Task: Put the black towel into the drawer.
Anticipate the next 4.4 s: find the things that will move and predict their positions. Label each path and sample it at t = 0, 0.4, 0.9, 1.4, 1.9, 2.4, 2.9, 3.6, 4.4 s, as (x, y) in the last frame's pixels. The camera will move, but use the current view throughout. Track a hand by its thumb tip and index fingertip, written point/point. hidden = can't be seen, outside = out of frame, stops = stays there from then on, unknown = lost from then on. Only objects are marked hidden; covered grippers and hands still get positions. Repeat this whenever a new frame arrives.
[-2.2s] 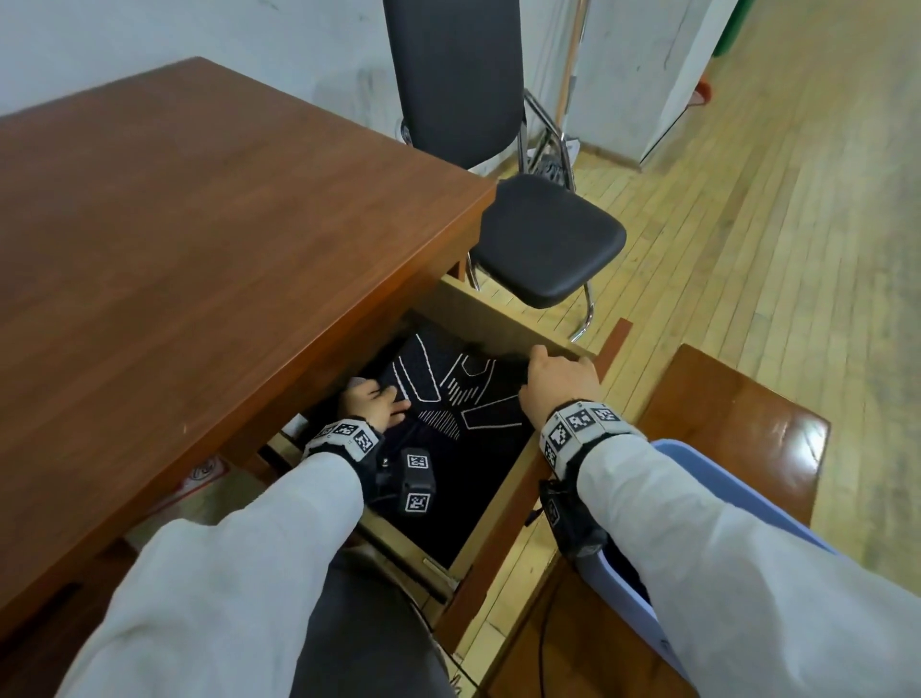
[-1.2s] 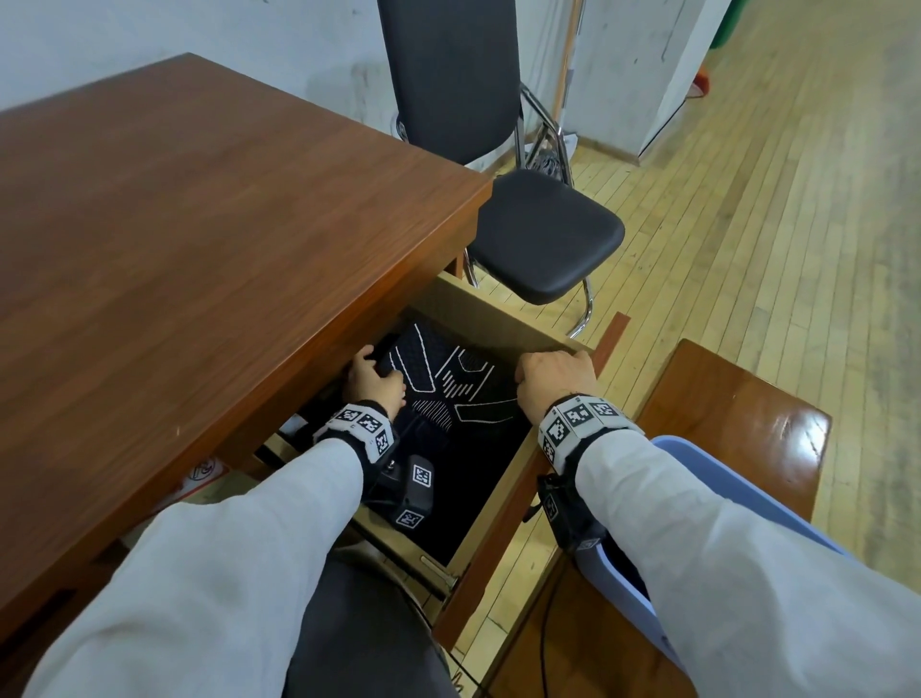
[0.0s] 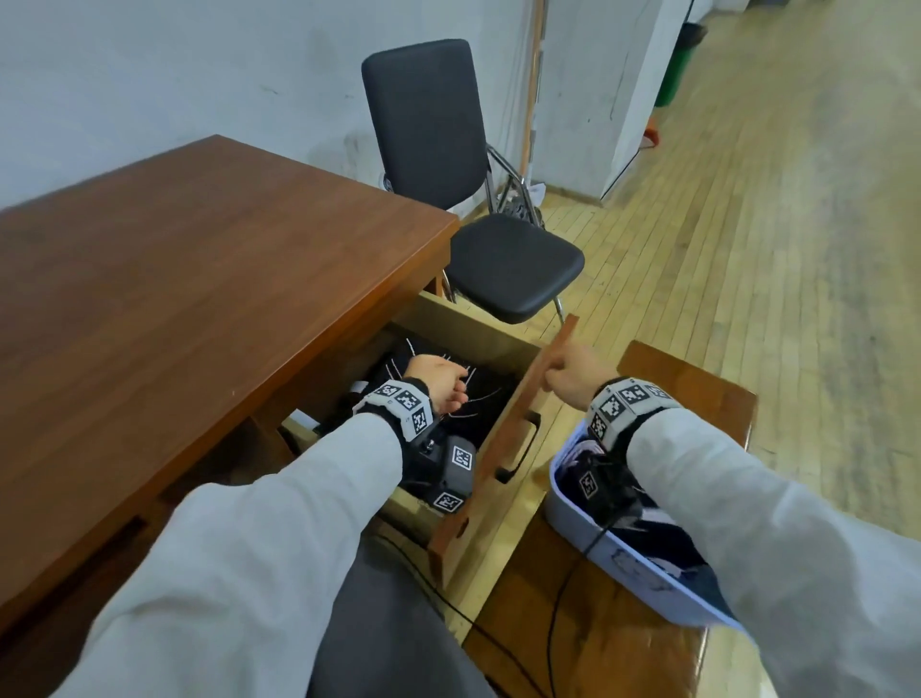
black towel with white line pattern: hidden (620, 475) (618, 460) (601, 428) (565, 454) (545, 385) (455, 375) (446, 367) (452, 354)
left hand: (463, 375)/(469, 378) (521, 408)/(534, 424) (516, 419)/(525, 424) (535, 417)/(540, 399) (529, 397)/(526, 405) (453, 344)/(448, 359) (397, 357)/(408, 352) (389, 374)/(402, 357) (436, 375)/(447, 365)
right hand: (553, 374)/(545, 390) (610, 475)/(620, 473) (629, 483)/(638, 494) (609, 344)/(598, 361) (594, 435)/(584, 431) (609, 367)/(617, 379) (512, 343)/(524, 329) (506, 382)/(511, 388) (493, 381)/(518, 396)

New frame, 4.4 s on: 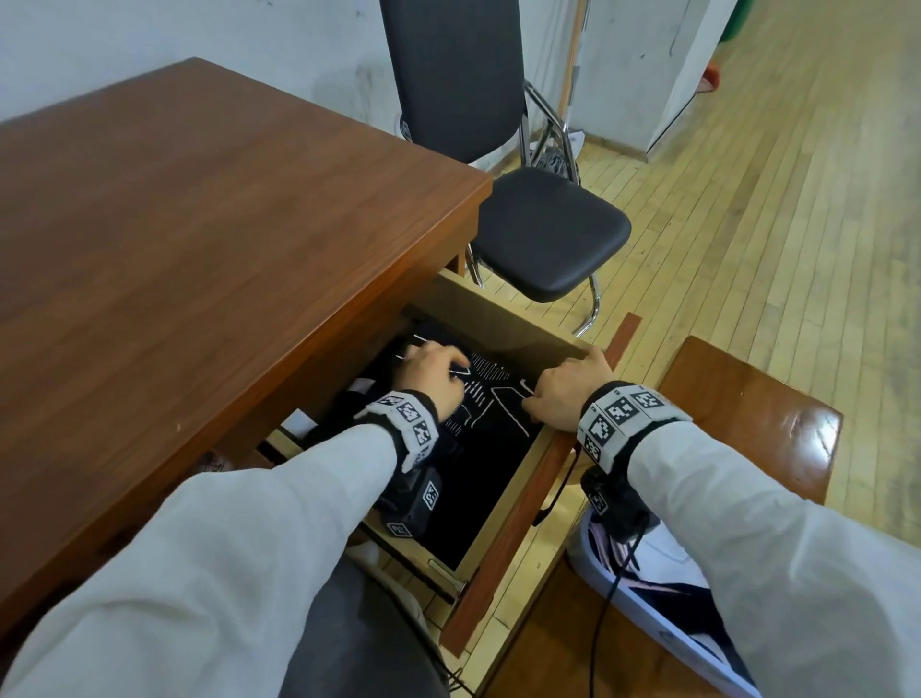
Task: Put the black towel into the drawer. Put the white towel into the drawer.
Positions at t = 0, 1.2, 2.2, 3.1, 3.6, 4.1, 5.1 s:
black towel with white line pattern: (481, 389) (571, 646) (571, 646) (571, 646) (571, 646) hidden hidden
white patterned towel: (666, 557) (666, 557) (745, 543) (580, 400) (509, 385) (476, 373) (471, 386)
left hand: (454, 378)/(467, 365) (527, 377)/(532, 384) (694, 485)/(667, 422) (494, 284)/(507, 307) (411, 330)/(423, 310) (412, 351)/(427, 336) (429, 379)/(438, 376)
right hand: (525, 393)/(555, 414) (642, 436)/(647, 448) (759, 464)/(768, 504) (663, 450)/(660, 449) (593, 352)/(597, 346) (513, 380)/(517, 386) (522, 411)/(538, 412)

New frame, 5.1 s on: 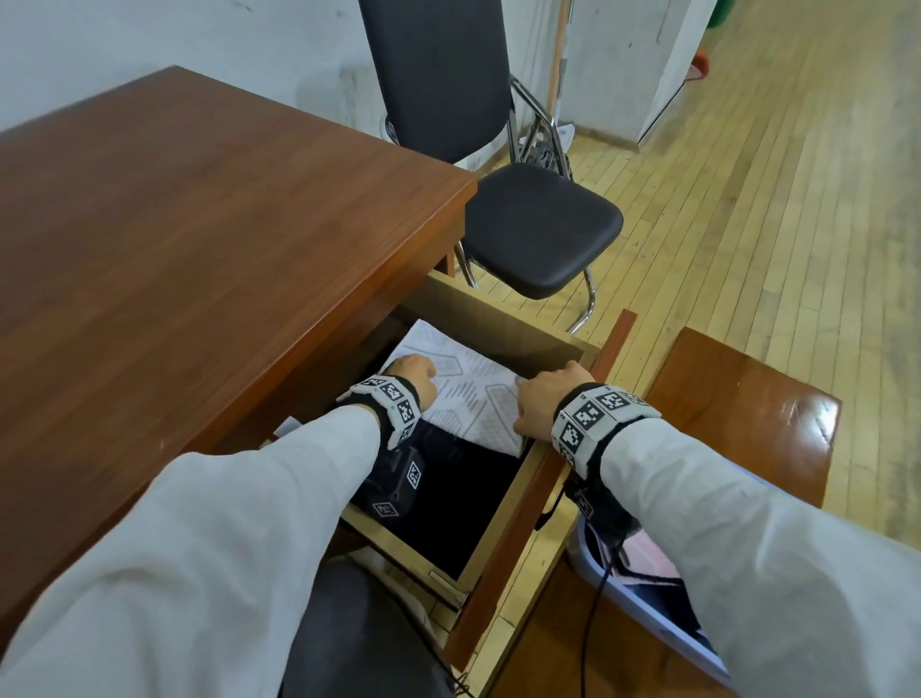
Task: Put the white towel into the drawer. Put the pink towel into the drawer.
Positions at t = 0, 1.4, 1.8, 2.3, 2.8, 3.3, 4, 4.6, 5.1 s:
white patterned towel: (463, 389) (460, 421) (460, 421) (460, 421) (460, 421) (460, 421) hidden hidden hidden
pink towel: (648, 557) (645, 557) (740, 586) (672, 568) (639, 463) (461, 388) (465, 386) (472, 391) (462, 432)
left hand: (421, 383)/(431, 379) (572, 441)/(575, 440) (627, 493)/(604, 433) (603, 451)/(601, 447) (498, 368)/(491, 372) (394, 354)/(390, 353) (399, 353)/(404, 341) (423, 380)/(433, 365) (438, 371)/(456, 368)
right hand: (516, 412)/(532, 412) (630, 540)/(643, 529) (660, 455)/(667, 490) (652, 544)/(664, 523) (708, 402)/(714, 405) (534, 347)/(543, 369) (527, 374)/(532, 359) (531, 384)/(541, 406) (548, 362)/(522, 357)

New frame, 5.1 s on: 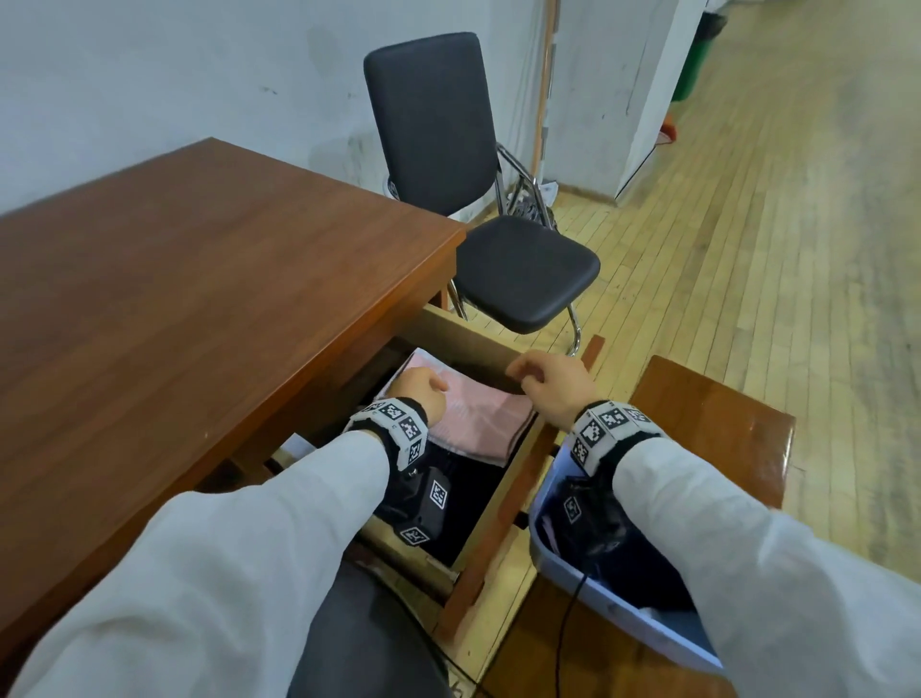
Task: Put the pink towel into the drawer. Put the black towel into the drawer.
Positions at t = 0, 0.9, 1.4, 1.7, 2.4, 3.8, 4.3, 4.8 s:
black towel with faint purple pattern: (640, 568) (640, 568) (586, 545) (604, 536) (655, 523) (456, 385) (461, 393) (461, 391)
left hand: (433, 387)/(448, 385) (537, 422)/(540, 420) (537, 419)/(540, 421) (536, 422)/(548, 432) (628, 419)/(638, 391) (399, 368)/(414, 364) (407, 387)/(416, 374) (409, 390)/(419, 374)
right hand: (526, 375)/(505, 372) (595, 528)/(612, 509) (578, 542)/(569, 499) (598, 503)/(592, 491) (608, 398)/(590, 415) (511, 385)/(517, 363) (519, 390)/(519, 371) (512, 391)/(520, 401)

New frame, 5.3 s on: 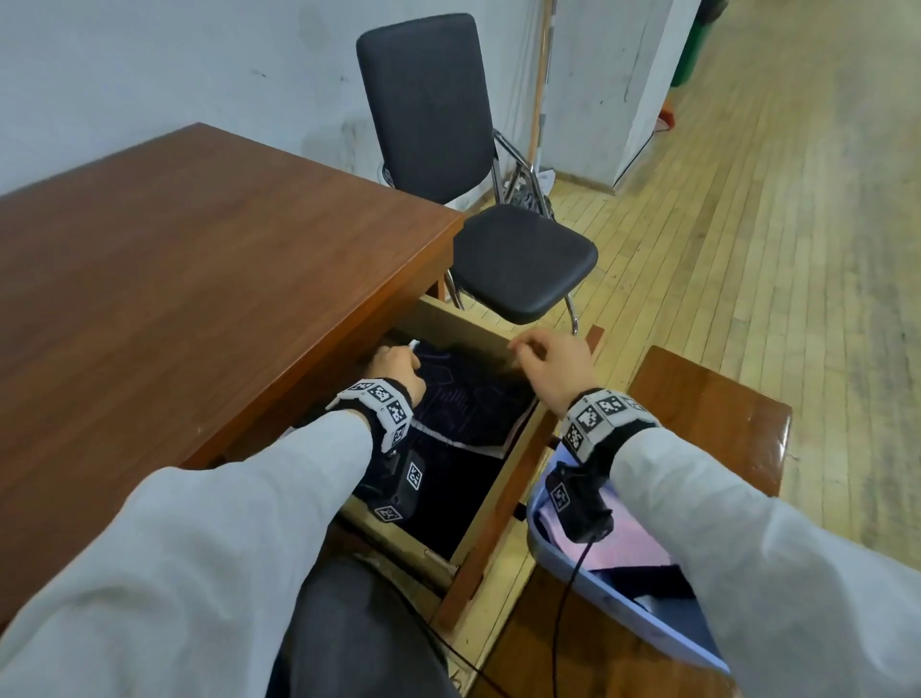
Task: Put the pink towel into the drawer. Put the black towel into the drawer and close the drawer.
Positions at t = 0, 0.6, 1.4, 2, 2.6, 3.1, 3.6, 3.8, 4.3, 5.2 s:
pink towel: (619, 538) (619, 538) (628, 503) (627, 425) (514, 384) (470, 386) (460, 385) (461, 384) (462, 386) (460, 415)
left hand: (408, 378)/(416, 368) (526, 431)/(549, 447) (574, 448)/(583, 428) (595, 341)/(591, 351) (413, 314)/(411, 310) (404, 364)/(418, 343) (390, 370)/(408, 346) (403, 382)/(414, 356) (425, 413)/(418, 390) (558, 411)/(558, 417)
right hand: (521, 344)/(506, 349) (572, 535)/(566, 530) (623, 477)/(623, 469) (622, 461)/(625, 450) (591, 391)/(592, 386) (519, 370)/(523, 368) (515, 386)/(518, 370) (511, 395)/(517, 369) (497, 430)/(524, 408) (632, 442)/(631, 457)

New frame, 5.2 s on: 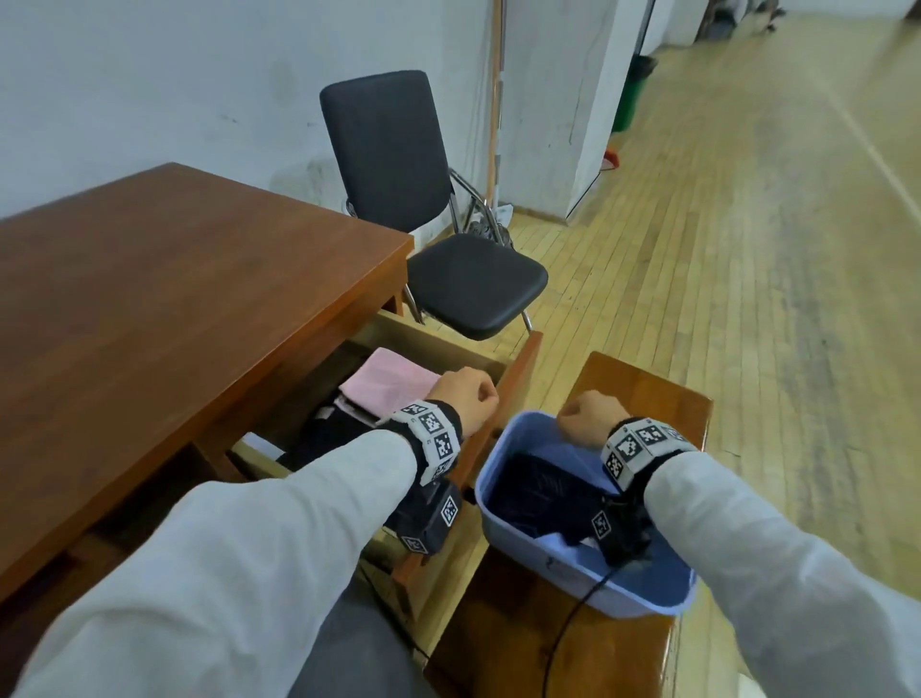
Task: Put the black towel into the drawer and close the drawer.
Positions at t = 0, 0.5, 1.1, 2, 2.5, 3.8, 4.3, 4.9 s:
black towel with faint purple pattern: (547, 498) (532, 498) (553, 469) (466, 390) (415, 363) (415, 364) (381, 369) (381, 369)
wooden drawer: (396, 439) (396, 439) (396, 439) (396, 439) (396, 439) (396, 439) (396, 439) (369, 427)
left hand: (496, 397)/(498, 404) (506, 410)/(509, 414) (520, 420)/(516, 411) (406, 301)/(412, 308) (368, 343)/(365, 340) (370, 408)/(389, 375) (371, 374)/(392, 357) (307, 336)/(344, 331)
right hand: (563, 423)/(564, 437) (540, 482)/(536, 472) (544, 463)/(551, 461) (524, 442)/(520, 440) (471, 352)/(481, 362) (461, 400)/(480, 396) (485, 366)/(530, 339) (456, 373)/(461, 376)

